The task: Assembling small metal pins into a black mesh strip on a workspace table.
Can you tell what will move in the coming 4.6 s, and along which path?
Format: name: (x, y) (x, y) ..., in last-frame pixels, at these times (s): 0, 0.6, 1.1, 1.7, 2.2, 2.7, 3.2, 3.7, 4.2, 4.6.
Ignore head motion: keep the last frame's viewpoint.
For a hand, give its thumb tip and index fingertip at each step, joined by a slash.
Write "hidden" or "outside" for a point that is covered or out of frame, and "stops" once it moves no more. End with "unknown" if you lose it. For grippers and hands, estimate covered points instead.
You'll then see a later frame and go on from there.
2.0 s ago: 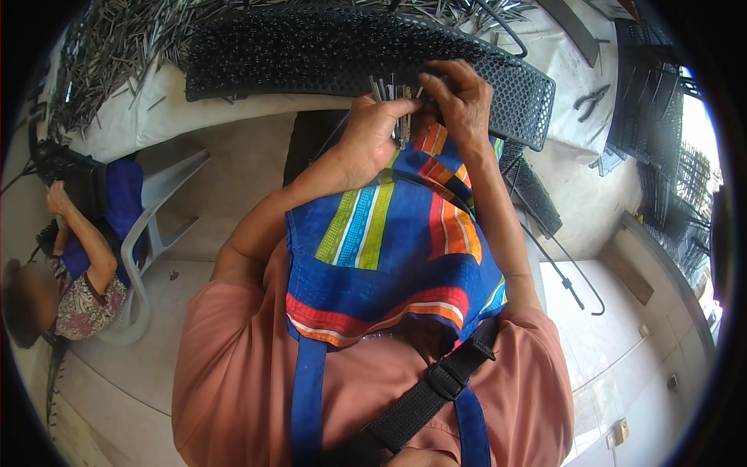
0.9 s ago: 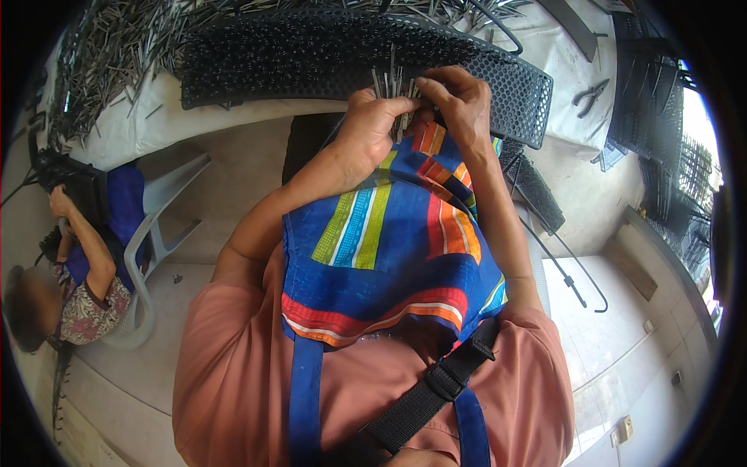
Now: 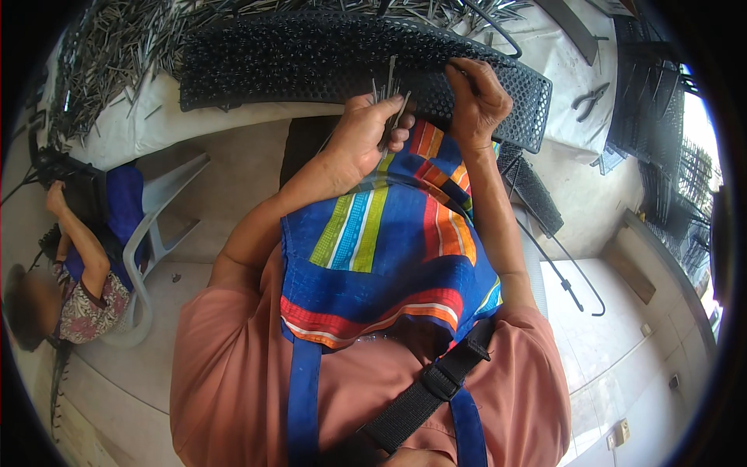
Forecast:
bundle of small metal pins: (390, 103) (407, 110) (408, 119) (404, 115) (404, 104) (401, 101) (396, 102) (400, 98) (406, 101) (410, 99)
left hand: (402, 98)/(409, 106) (414, 111)/(421, 123) (422, 128)/(424, 140) (420, 118)/(424, 126) (419, 116)/(420, 119) (414, 112)/(415, 113) (414, 110)/(418, 107) (420, 106)/(425, 101) (424, 111)/(428, 105) (423, 109)/(430, 111)
right hand: (451, 70)/(455, 63) (436, 91)/(433, 93) (422, 105)/(422, 84) (422, 109)/(421, 93) (437, 105)/(440, 102) (467, 72)/(470, 74) (445, 64)/(452, 63) (437, 89)/(437, 87) (455, 65)/(460, 61) (445, 77)/(449, 70)

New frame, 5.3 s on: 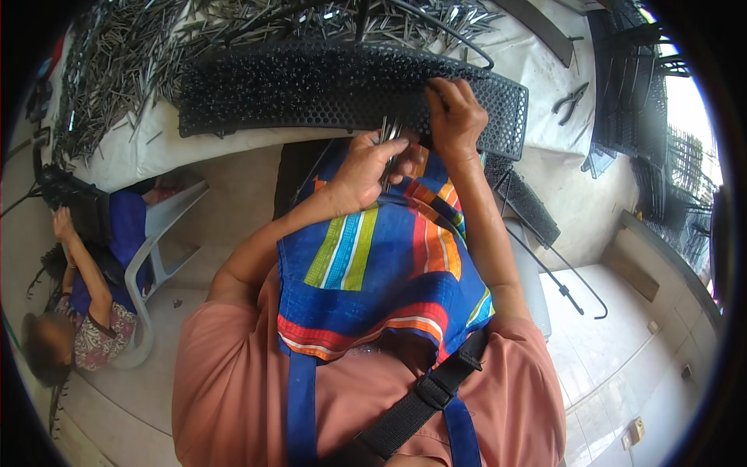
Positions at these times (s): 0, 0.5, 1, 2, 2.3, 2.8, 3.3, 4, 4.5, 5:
bundle of small metal pins: (390, 140) (387, 173) (383, 182) (369, 150) (364, 147) (358, 142) (361, 152) (367, 131) (365, 124) (368, 124)
left hand: (406, 142)/(415, 139) (402, 183)/(411, 177) (392, 197)/(404, 188) (386, 149)/(389, 138) (386, 148)/(391, 143) (378, 143)/(385, 140) (379, 159)/(385, 155) (378, 133)/(383, 124) (380, 136)/(385, 123) (384, 129)/(387, 121)
right hand: (432, 89)/(433, 88) (397, 140)/(393, 136) (441, 137)/(453, 120) (441, 119)/(440, 111) (394, 141)/(390, 143) (405, 120)/(406, 126) (410, 101)/(415, 95) (386, 92)/(388, 87) (412, 76)/(413, 73) (391, 112)/(390, 106)

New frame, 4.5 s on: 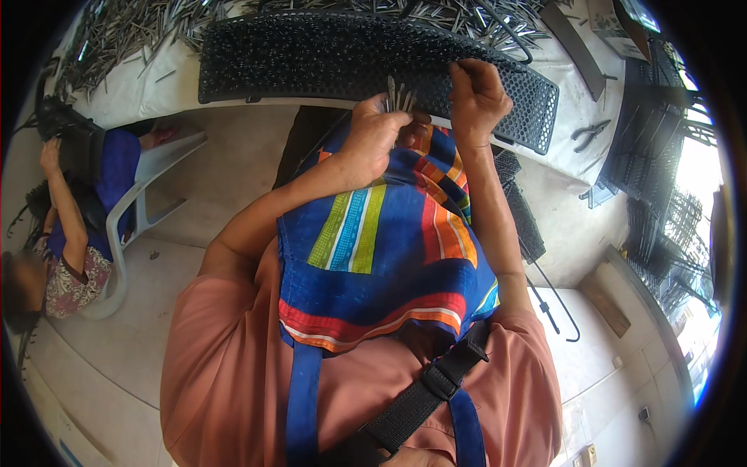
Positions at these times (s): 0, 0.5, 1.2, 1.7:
right hand: (457, 68)/(459, 65) (428, 97)/(428, 91) (446, 70)/(452, 68) (453, 91)/(453, 90)

